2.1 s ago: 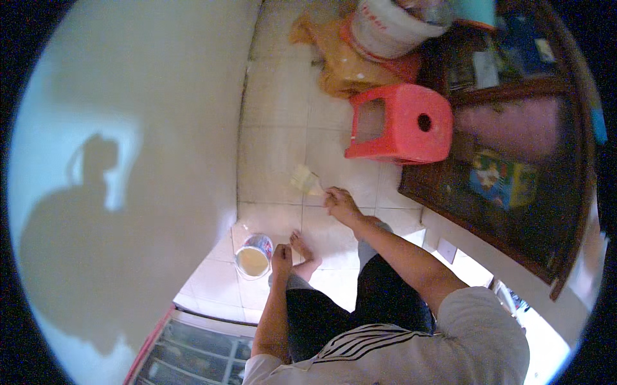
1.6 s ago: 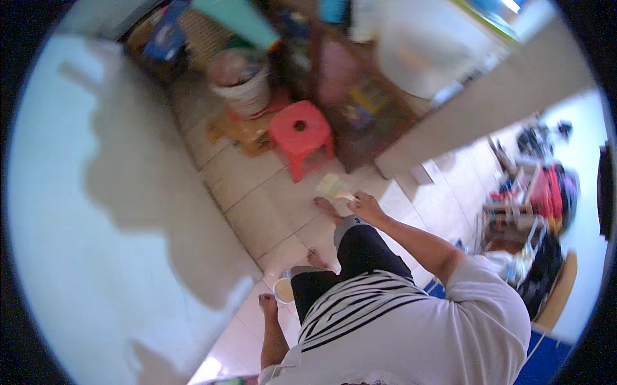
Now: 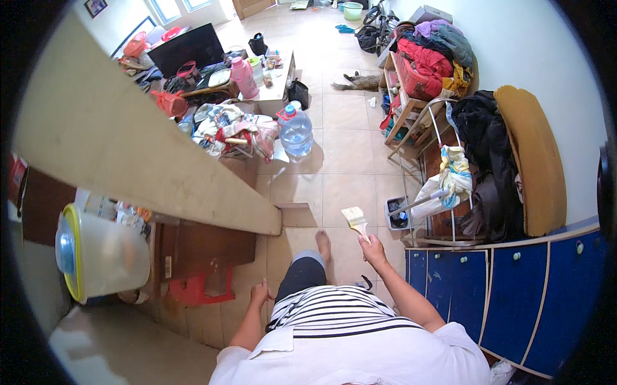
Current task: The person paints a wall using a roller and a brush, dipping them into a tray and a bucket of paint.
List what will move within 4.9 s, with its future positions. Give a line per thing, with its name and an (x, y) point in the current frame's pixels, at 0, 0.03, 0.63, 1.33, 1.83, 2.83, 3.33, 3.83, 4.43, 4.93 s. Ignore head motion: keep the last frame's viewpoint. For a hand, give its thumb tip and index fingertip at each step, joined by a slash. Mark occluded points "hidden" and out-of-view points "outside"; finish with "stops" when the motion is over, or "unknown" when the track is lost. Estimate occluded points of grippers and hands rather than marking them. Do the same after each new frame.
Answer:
wide paintbrush with pale handle: (357, 222) (357, 217) (362, 91) (326, 25) (307, 21) (293, 2) outside outside stops
left hand: (266, 280)/(271, 293) (267, 276)/(273, 290) (326, 125)/(329, 132) (331, 27)/(335, 32) (310, 22)/(313, 25) (297, 2)/(295, 5) outside outside stops
right hand: (359, 236)/(364, 242) (360, 232)/(364, 237) (372, 101)/(369, 106) (335, 27)/(337, 30) (365, 25)/(366, 28) outside outside outside outside outside

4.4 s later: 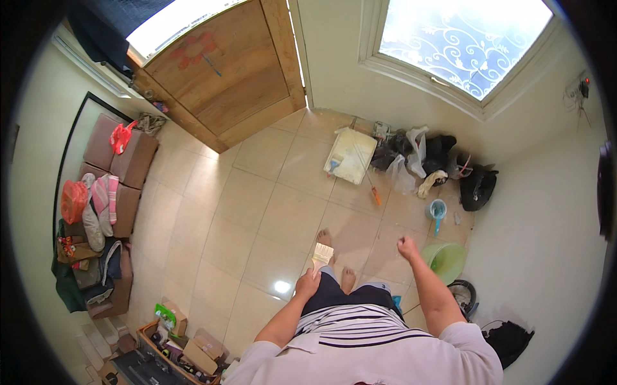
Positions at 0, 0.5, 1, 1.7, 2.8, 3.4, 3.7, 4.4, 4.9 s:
wide paintbrush with pale handle: (320, 260) (328, 225) (334, 221) (340, 221) (337, 224) (334, 222) (328, 214) (325, 188) (316, 192)
long paint roller with orange handle: (365, 171) (365, 171) (364, 163) (362, 176) (360, 179) (357, 182) (355, 178) (347, 182) (341, 187)
left hand: (318, 271)/(311, 272) (327, 234)/(321, 237) (336, 226)/(331, 228) (341, 225)/(336, 226) (337, 229)/(332, 232) (335, 227)/(330, 231) (331, 219)/(326, 224) (335, 192)/(332, 195) (325, 195)/(321, 198)
right hand: (398, 241)/(400, 239) (382, 208)/(386, 205) (373, 181)/(379, 177) (371, 188)/(373, 189) (353, 188)/(358, 192) (350, 195)/(358, 197) (344, 192)/(349, 201) (343, 176)/(349, 183) (335, 165)/(333, 164)

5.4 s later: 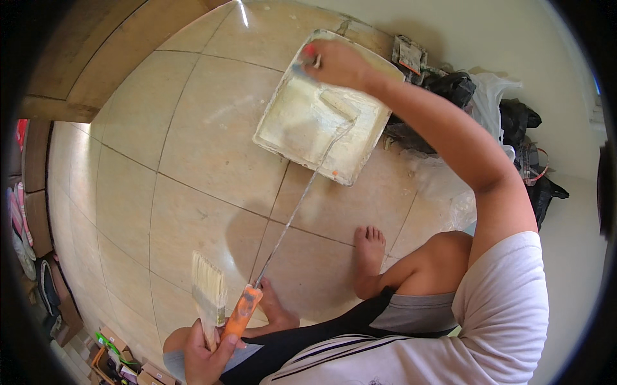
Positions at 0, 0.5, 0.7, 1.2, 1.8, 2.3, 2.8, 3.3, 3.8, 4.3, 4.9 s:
wide paintbrush with pale handle: (208, 303) (207, 302) (210, 302) (213, 304) (214, 304) (215, 302) (218, 304) (218, 303) (220, 304) (223, 305) (229, 327)
long paint roller with orange handle: (299, 204) (296, 205) (298, 205) (301, 206) (299, 208) (301, 208) (300, 210) (299, 210) (298, 214) (295, 220) (267, 286)
blue paintbrush with red tip: (305, 69) (345, 59) (347, 54) (351, 62) (338, 41) (343, 57) (335, 55) (329, 53) (336, 43) (325, 63) (306, 84)
left hand: (235, 335)/(228, 322) (233, 332)/(227, 319) (235, 332)/(229, 320) (239, 335)/(231, 324) (237, 337)/(227, 323) (237, 337)/(226, 324) (238, 338)/(228, 326) (237, 338)/(228, 325) (237, 342)/(228, 335) (237, 343)/(228, 336) (241, 364)/(229, 359)
right hand: (307, 67)/(309, 58) (346, 50)/(352, 47) (353, 42)/(359, 37) (353, 51)/(359, 45) (353, 27)/(354, 28) (346, 46)/(348, 40) (341, 44)/(345, 38) (333, 45)/(340, 41) (345, 28)/(354, 25) (327, 48)/(337, 49) (310, 79)/(316, 75)

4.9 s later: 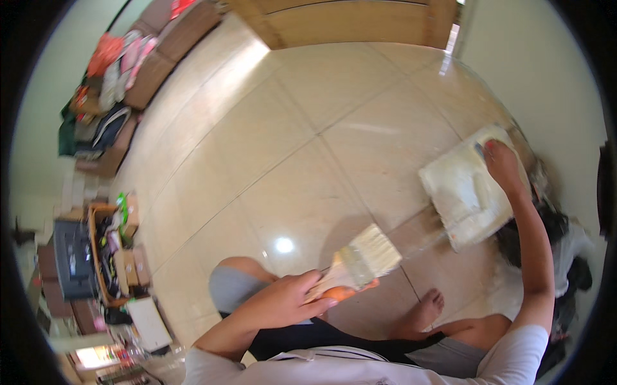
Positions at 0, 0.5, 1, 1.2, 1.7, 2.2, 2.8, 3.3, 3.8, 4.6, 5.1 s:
wide paintbrush with pale handle: (355, 265) (360, 284) (363, 291) (353, 280) (344, 250) (339, 240) (346, 240) (371, 215) (524, 238) hidden hidden
long paint roller with orange handle: (424, 246) (413, 281) (413, 302) (408, 278) (429, 232) (431, 213) (439, 214) (470, 190) (545, 220) hidden hidden
blue paintbrush with red tip: (480, 151) (492, 158) (513, 166) (499, 163) (496, 155) (489, 158) (477, 201) (482, 221) stops
left hand: (335, 302)/(316, 294) (332, 323)/(319, 311) (338, 330)/(330, 310) (332, 325)/(321, 305) (335, 296)/(322, 281) (337, 286)/(331, 270) (346, 285)/(331, 275) (370, 277)/(362, 264) (501, 356)/(474, 342) unknown
right hand: (485, 150)/(488, 150) (501, 152)/(502, 149) (523, 153)/(522, 148) (511, 151)/(513, 151) (505, 146)/(510, 145) (498, 148)/(502, 149) (465, 214)/(468, 212) (451, 239)/(459, 231) (504, 269)/(466, 298) unknown

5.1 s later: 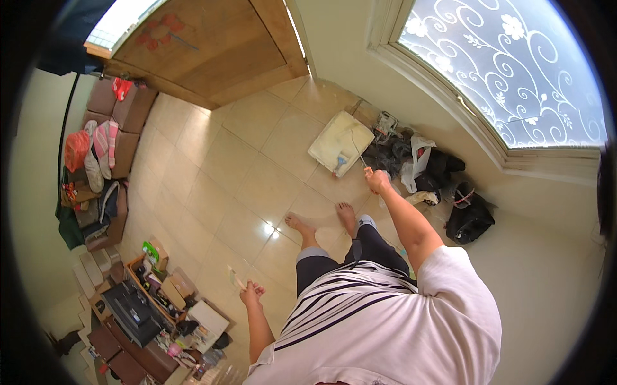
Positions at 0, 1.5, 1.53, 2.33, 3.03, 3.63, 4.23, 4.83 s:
wide paintbrush with pale handle: (237, 280) (259, 292) (258, 292) (259, 290) (268, 301) (278, 321) (289, 346) (316, 368)
long paint roller with orange handle: (360, 154) (344, 164) (343, 162) (337, 155) (342, 166) (354, 185) (319, 243) (239, 342)
left hand: (249, 280)/(252, 284) (271, 295)/(273, 299) (271, 295)/(273, 299) (272, 294)/(272, 299) (280, 304)/(282, 308) (290, 321)/(295, 324) (296, 344)/(301, 344) (318, 366)/(323, 364)
right hand: (366, 173)/(370, 185) (354, 179)/(359, 183) (353, 178)/(358, 183) (347, 168)/(353, 173) (353, 180)/(363, 193) (370, 188)/(370, 194) (347, 254)/(353, 254) (265, 346)/(268, 341)

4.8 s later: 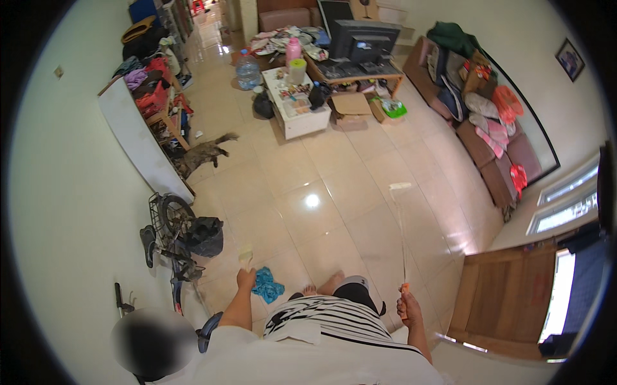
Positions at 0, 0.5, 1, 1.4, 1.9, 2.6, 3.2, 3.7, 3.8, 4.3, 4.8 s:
wide paintbrush with pale handle: (246, 259) (213, 253) (195, 188) (180, 133) (181, 90) (186, 46) (194, 12) (198, 6) (199, 5) (203, 1) hidden
long paint roller with orange handle: (402, 241) (283, 121) (221, 52) (203, 26) (206, 10) (203, 3) outside outside outside outside outside
left hand: (255, 268)/(251, 273) (222, 260)/(222, 266) (203, 192)/(205, 197) (183, 137)/(183, 142) (184, 91)/(183, 96) (188, 47)/(188, 49) (194, 14)/(194, 14) (200, 3)/(202, 3) (201, 4)/(202, 4) (204, 1)/(204, 1) (206, 2)/(206, 2)
right hand: (406, 292)/(401, 291) (323, 158)/(318, 166) (251, 71)/(249, 78) (223, 39)/(221, 43) (219, 19)/(218, 21) (210, 9)/(210, 12) (200, 5)/(201, 7) (200, 1)/(201, 3) (201, 1)/(202, 3) outside/(206, 2) (244, 7)/(246, 7)

